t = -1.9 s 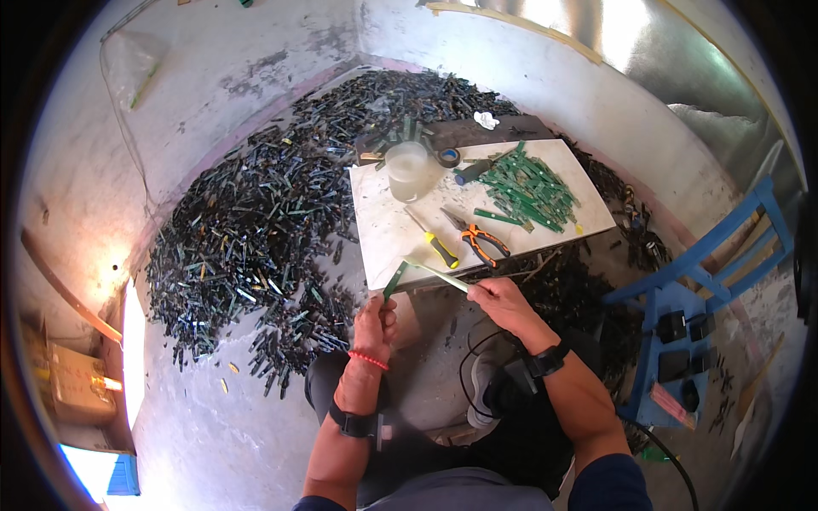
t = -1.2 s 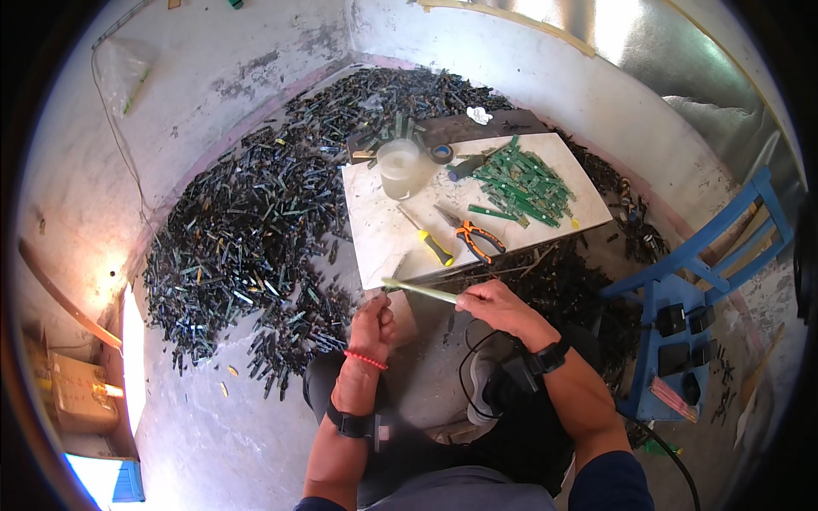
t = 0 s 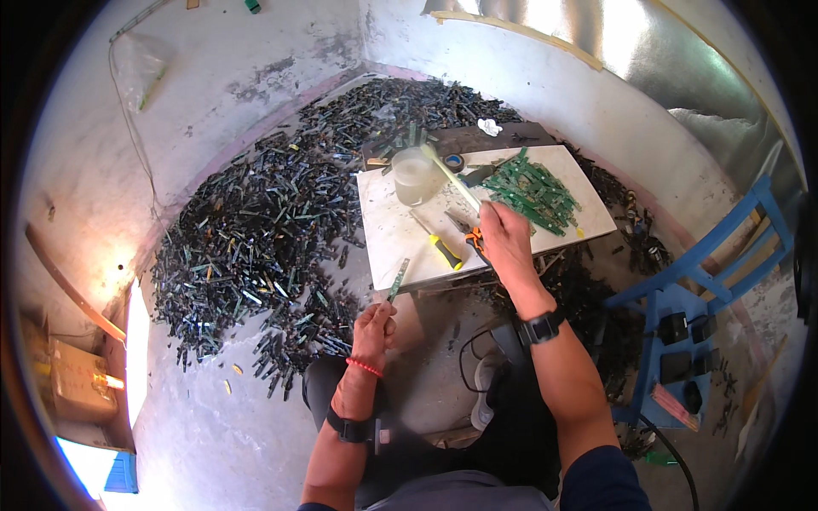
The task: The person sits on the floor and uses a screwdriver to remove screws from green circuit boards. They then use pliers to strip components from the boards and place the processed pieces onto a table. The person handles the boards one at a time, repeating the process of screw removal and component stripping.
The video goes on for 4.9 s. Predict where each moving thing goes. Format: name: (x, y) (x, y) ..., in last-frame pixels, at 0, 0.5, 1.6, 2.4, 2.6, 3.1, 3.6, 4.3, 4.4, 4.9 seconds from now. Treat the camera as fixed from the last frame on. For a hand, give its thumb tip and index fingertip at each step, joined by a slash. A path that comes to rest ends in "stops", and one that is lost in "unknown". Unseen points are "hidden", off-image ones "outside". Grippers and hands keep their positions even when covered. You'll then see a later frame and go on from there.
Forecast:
pale green toothbrush: (452, 178) (435, 171) stops
left hand: (387, 303)/(392, 313) (391, 306)/(399, 316) (426, 313)/(426, 330) (298, 361)/(309, 374) (308, 411)/(311, 416) (348, 412)/(356, 416) (347, 386)/(350, 396) (310, 365)/(312, 373) (301, 364)/(304, 374) (314, 375)/(317, 384)
right hand: (485, 208)/(479, 225) (461, 215)/(456, 231) (563, 224)/(558, 227) (573, 288)/(570, 287) (585, 302)/(583, 304) (531, 345)/(532, 346) (493, 401)/(495, 403) (474, 455)/(479, 456) (476, 461)/(481, 461) (475, 436)/(479, 434)

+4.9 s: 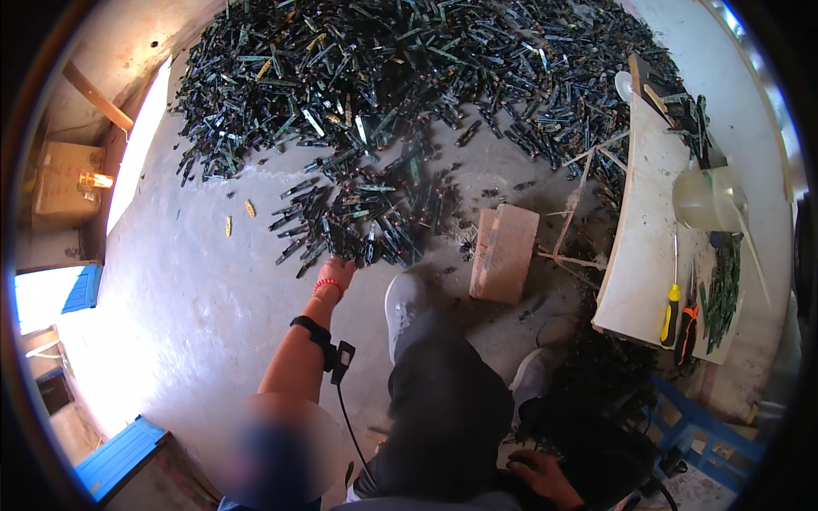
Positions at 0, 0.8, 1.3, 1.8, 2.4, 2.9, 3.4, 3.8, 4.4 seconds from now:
black circuit board strip: hidden hidden hidden hidden hidden hidden (356, 251) (418, 194) hidden
left hand: (352, 259)/(348, 269) (378, 255)/(368, 268) (373, 259)/(362, 270) (367, 256)/(357, 262) (370, 256)/(362, 267) (377, 262)/(368, 275) (359, 246)/(368, 259) (409, 188)/(418, 218) (572, 420)/(587, 414)
right hand: (513, 466)/(512, 458) (527, 444)/(516, 446) (526, 439)/(515, 444) (527, 437)/(515, 442) (525, 436)/(513, 436) (528, 434)/(516, 436) (516, 438)/(508, 435) (519, 452)/(528, 433) (583, 480)/(606, 476)

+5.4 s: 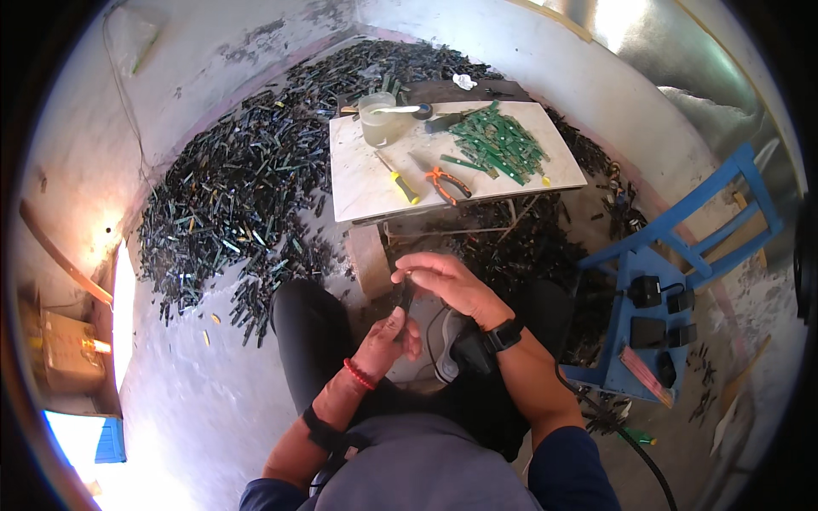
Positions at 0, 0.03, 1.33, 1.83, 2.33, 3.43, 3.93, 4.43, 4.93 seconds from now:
black circuit board strip: (405, 294) (404, 294) (395, 319) (387, 325) (388, 321) (380, 314) (378, 308) stops
orange and black pliers: (437, 176) (437, 176) (437, 176) (437, 176) (437, 176) (460, 186) (416, 342) (412, 332) (409, 331)
left hand: (395, 311)/(416, 334) (395, 312)/(415, 334) (382, 313)/(404, 340) (377, 310)/(397, 327) (378, 310)/(393, 329) (371, 310)/(387, 332) (368, 303)/(387, 326) (371, 304)/(386, 326) (380, 306)/(391, 329)
right hand: (416, 279)/(401, 274) (416, 277)/(401, 272) (408, 296)/(396, 292) (401, 299)/(390, 294) (411, 278)/(407, 272) (471, 197)/(455, 201) (424, 365)/(425, 350) (419, 357)/(426, 341) (415, 357)/(424, 341)

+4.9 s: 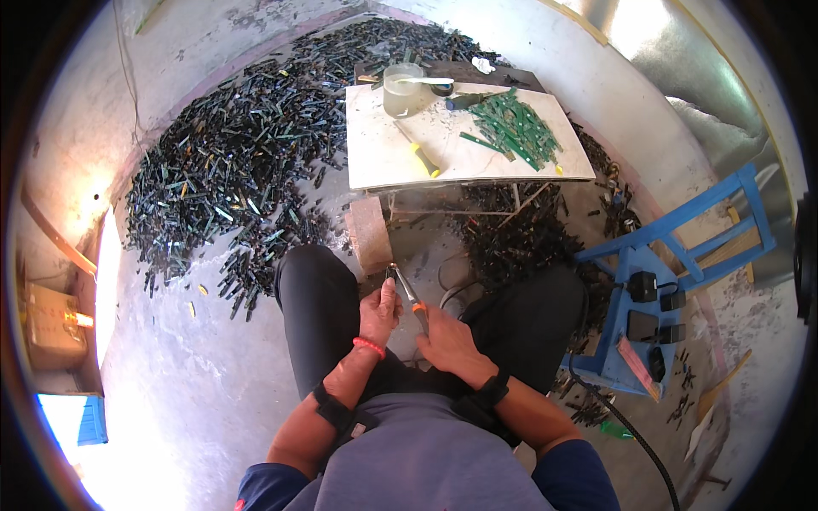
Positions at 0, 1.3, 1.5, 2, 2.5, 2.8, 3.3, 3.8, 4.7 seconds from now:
black circuit board strip: (390, 280) (390, 285) (389, 290) (391, 298) (384, 285) stops
orange and black pliers: (418, 307) (428, 307) (433, 298) (440, 302) (431, 310) (425, 310) (420, 307) (416, 311) (426, 303)
left hand: (389, 280)/(398, 304) (394, 288)/(397, 310) (387, 290)/(394, 317) (388, 296)/(391, 322) (382, 284)/(389, 310) (383, 284)/(391, 308) (390, 285)/(394, 308) (393, 287)/(396, 307) (388, 294)/(393, 316)
right hand: (421, 334)/(430, 319) (433, 331)/(436, 311) (450, 307)/(450, 296) (456, 316)/(453, 301) (441, 337)/(441, 324) (433, 333)/(438, 318) (425, 332)/(435, 316) (419, 338)/(429, 324) (439, 320)/(443, 306)

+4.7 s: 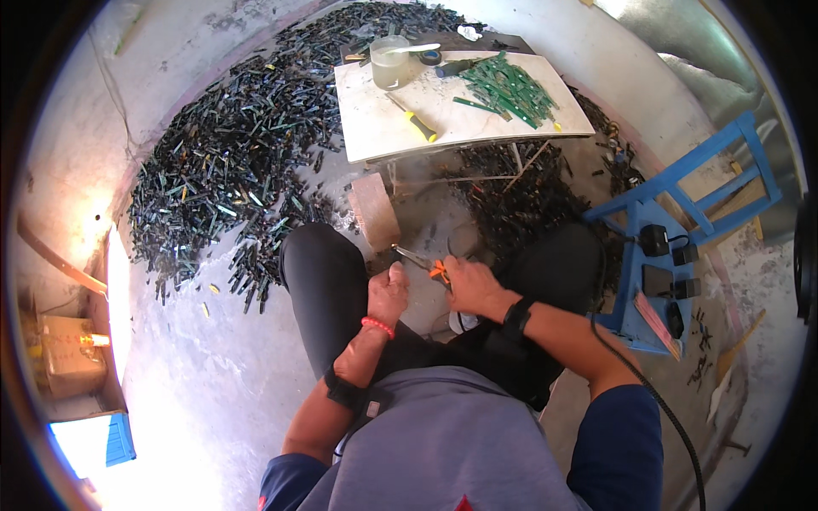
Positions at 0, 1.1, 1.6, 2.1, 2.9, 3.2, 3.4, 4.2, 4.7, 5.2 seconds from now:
orange and black pliers: (437, 270) (439, 279) (431, 278) (431, 280) (428, 282) (436, 276) (453, 259) (441, 277) (435, 278) (431, 280)
right hand: (452, 287)/(454, 272) (448, 302)/(452, 287) (438, 304)/(445, 286) (440, 307)/(445, 286) (433, 310)/(440, 293) (447, 296)/(449, 277) (470, 264)/(467, 253) (451, 303)/(454, 290) (443, 302)/(449, 286) (439, 305)/(445, 287)

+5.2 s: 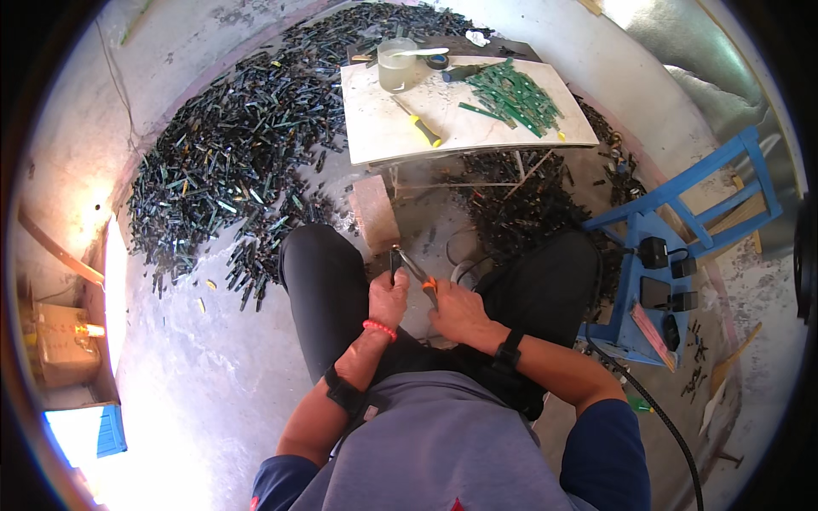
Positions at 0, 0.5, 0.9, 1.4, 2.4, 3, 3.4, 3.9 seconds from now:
right hand: (437, 311)/(443, 293) (436, 312)/(443, 295) (434, 312)/(442, 296) (428, 315)/(434, 300) (453, 311)/(451, 298) (442, 306)/(448, 290) (436, 309)/(442, 289) (433, 309)/(439, 289)

